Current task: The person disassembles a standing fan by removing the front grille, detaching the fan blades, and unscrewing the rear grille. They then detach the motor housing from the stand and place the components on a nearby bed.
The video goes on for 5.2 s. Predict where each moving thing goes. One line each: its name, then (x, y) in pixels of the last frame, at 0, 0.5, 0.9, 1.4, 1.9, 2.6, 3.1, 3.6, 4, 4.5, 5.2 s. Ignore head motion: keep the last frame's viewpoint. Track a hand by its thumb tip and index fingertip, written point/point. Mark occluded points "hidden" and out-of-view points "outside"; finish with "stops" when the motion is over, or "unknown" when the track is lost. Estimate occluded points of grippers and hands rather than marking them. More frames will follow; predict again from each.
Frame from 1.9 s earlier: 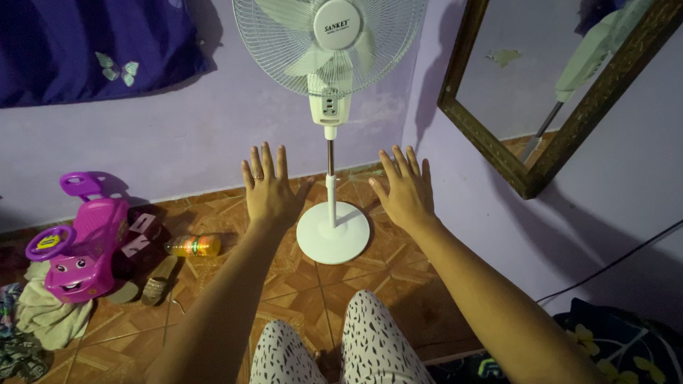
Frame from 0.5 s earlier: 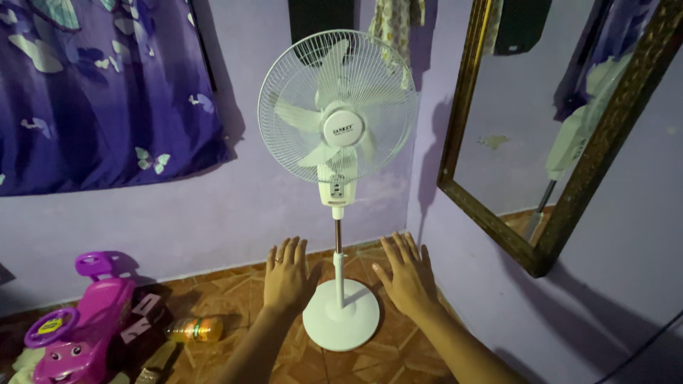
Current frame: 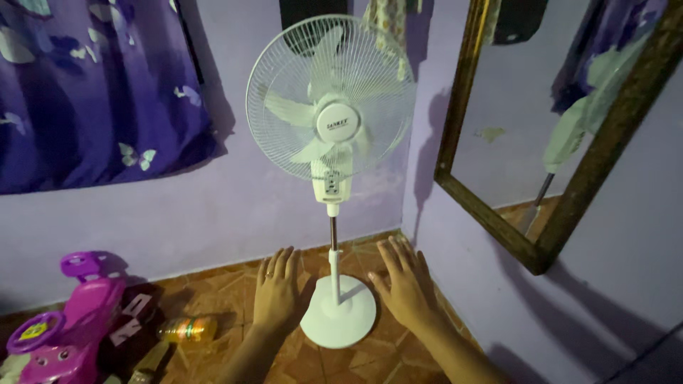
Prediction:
white pedestal fan stand with motor: (333, 209) (333, 209) (333, 209) (325, 216) (324, 219) (318, 196) stops
front wire grille with logo cap: (337, 122) (337, 122) (337, 122) (343, 140) (345, 159) (334, 134) (332, 129) (329, 131) (331, 129) (336, 137) (331, 140)
white five-blade fan rotor: (331, 115) (331, 115) (331, 115) (330, 117) (329, 123) (316, 100) stops
rear wire grille with handle: (330, 100) (330, 100) (330, 100) (326, 101) (325, 109) (311, 89) stops
left hand: (313, 277)/(294, 249) (303, 235)/(284, 218) (311, 191)/(293, 175) (318, 182)/(309, 174) (314, 189)/(308, 181) (320, 208)/(319, 200) (319, 204)/(314, 192) (317, 203)/(314, 192) (316, 204)/(316, 197) (320, 208)/(315, 199) (297, 44)/(301, 31)
right hand: (372, 275)/(384, 241) (360, 236)/(372, 222) (344, 201)/(357, 187) (340, 195)/(348, 181) (350, 199)/(353, 187) (348, 209)/(351, 198) (338, 205)/(339, 192) (353, 187)/(350, 187) (347, 187)/(344, 187) (342, 201)/(346, 197) (323, 64)/(327, 46)

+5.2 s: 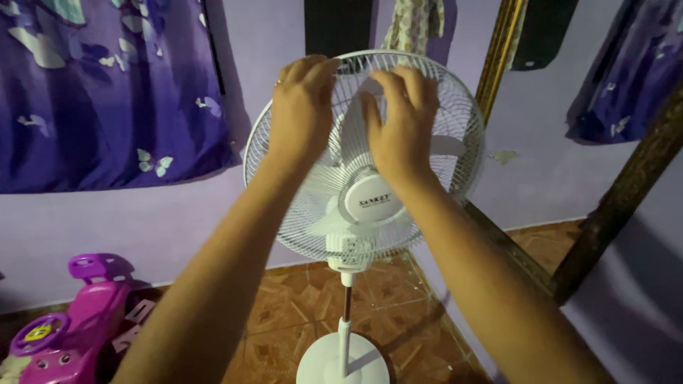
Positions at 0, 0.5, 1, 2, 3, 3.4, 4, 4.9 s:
front wire grille with logo cap: (372, 198) (372, 195) (367, 196) (374, 196) (385, 218) (374, 246) (359, 306) (345, 367)
left hand: (332, 73)/(339, 56) (330, 65)/(332, 63) (329, 61)/(335, 61) (339, 58)/(341, 62) (338, 86)/(336, 79) (331, 98)/(317, 112) (331, 138)/(321, 153) (262, 351)/(266, 379)
right hand: (365, 98)/(374, 76) (349, 75)/(364, 68) (349, 88)/(365, 72) (351, 81)/(376, 64) (372, 89)/(399, 78) (373, 108)/(402, 101) (417, 158)/(420, 169) (459, 351)/(441, 354)

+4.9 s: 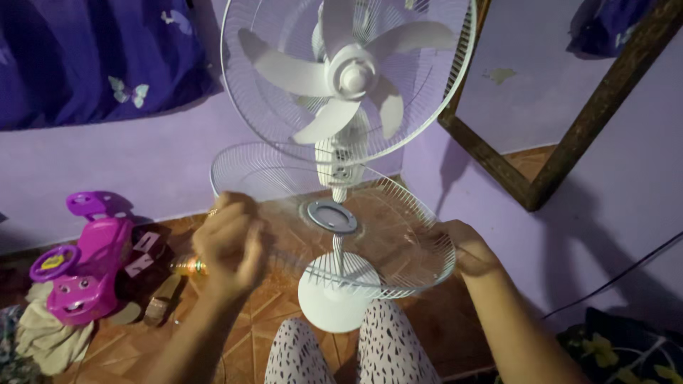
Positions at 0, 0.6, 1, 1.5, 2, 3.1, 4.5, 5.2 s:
front wire grille with logo cap: (332, 218) (346, 296) (354, 327) (335, 241) stops
white five-blade fan rotor: (353, 77) (353, 77) (353, 77) (353, 77) (335, 43) stops
left hand: (254, 212)/(261, 236) (255, 307)/(255, 293) (261, 343)/(247, 360) (301, 196)/(291, 187) (321, 62)/(301, 26) (314, 41)/(303, 42) stops
right hand: (434, 227)/(418, 231) (438, 282)/(426, 267) (435, 302)/(426, 287) (404, 225)/(409, 209) (333, 64)/(346, 66) (326, 46)/(338, 61) (327, 54)/(345, 53) (330, 58)/(345, 57)

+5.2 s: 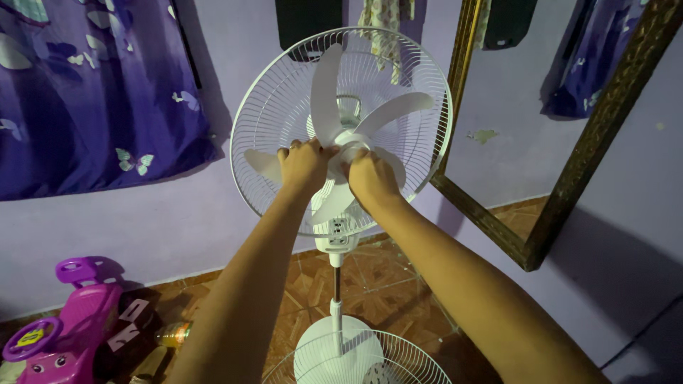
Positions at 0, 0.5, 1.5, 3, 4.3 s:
right hand: (348, 164)/(362, 161) (352, 167)/(362, 176) (349, 170)/(366, 159) (359, 148)/(366, 162) (372, 148)/(361, 169)

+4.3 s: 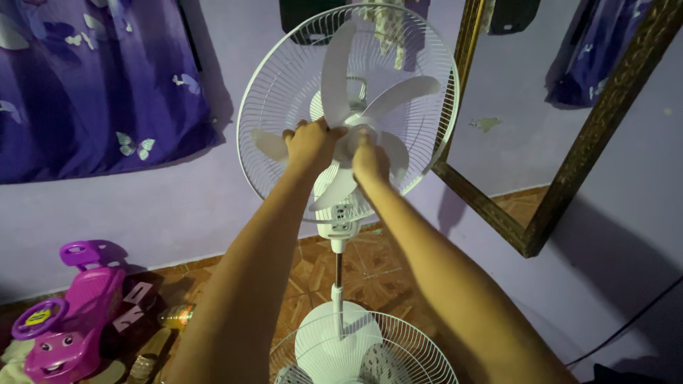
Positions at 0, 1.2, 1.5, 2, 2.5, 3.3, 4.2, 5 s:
white five-blade fan rotor: (356, 139) (357, 131) (364, 136) (367, 130) (362, 135) (354, 141) (351, 152) (371, 218)
rear wire grille with handle: (349, 117) (349, 117) (349, 117) (349, 117) (349, 117) (337, 123) (343, 133) (333, 138)
left hand: (345, 130)/(331, 130) (350, 147)/(332, 131) (347, 150)/(331, 133) (339, 147)/(324, 133) (330, 123)/(320, 138) (321, 60)/(330, 25) (323, 56)/(325, 44) unknown
right hand: (368, 131)/(357, 152) (348, 143)/(367, 132) (345, 148)/(381, 121) (343, 156)/(371, 122) (331, 163)/(376, 120) (340, 166)/(362, 128) (343, 179)/(360, 140) (356, 231)/(378, 188)

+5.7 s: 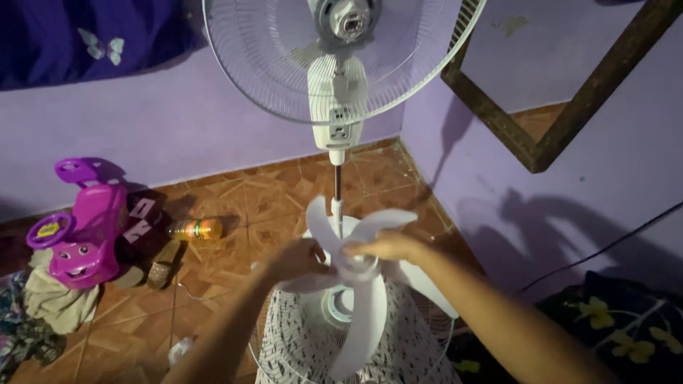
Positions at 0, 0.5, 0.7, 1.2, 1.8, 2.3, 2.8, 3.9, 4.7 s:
white five-blade fan rotor: (357, 262) (343, 322) (341, 319) (312, 203) stops
rear wire grille with handle: (346, 17) (346, 17) (346, 17) (346, 17) (346, 17) outside outside outside outside
left hand: (329, 270)/(326, 264) (314, 332)/(307, 329) (310, 319)/(303, 314) (310, 213)/(304, 204) (276, 5)/outside outside outside outside outside
right hand: (348, 250)/(365, 249) (363, 281)/(362, 288) (374, 279)/(368, 281) (371, 208)/(369, 196) (371, 14)/(399, 5) outside/(448, 3) outside/(446, 7) (332, 33)/outside (317, 28)/outside

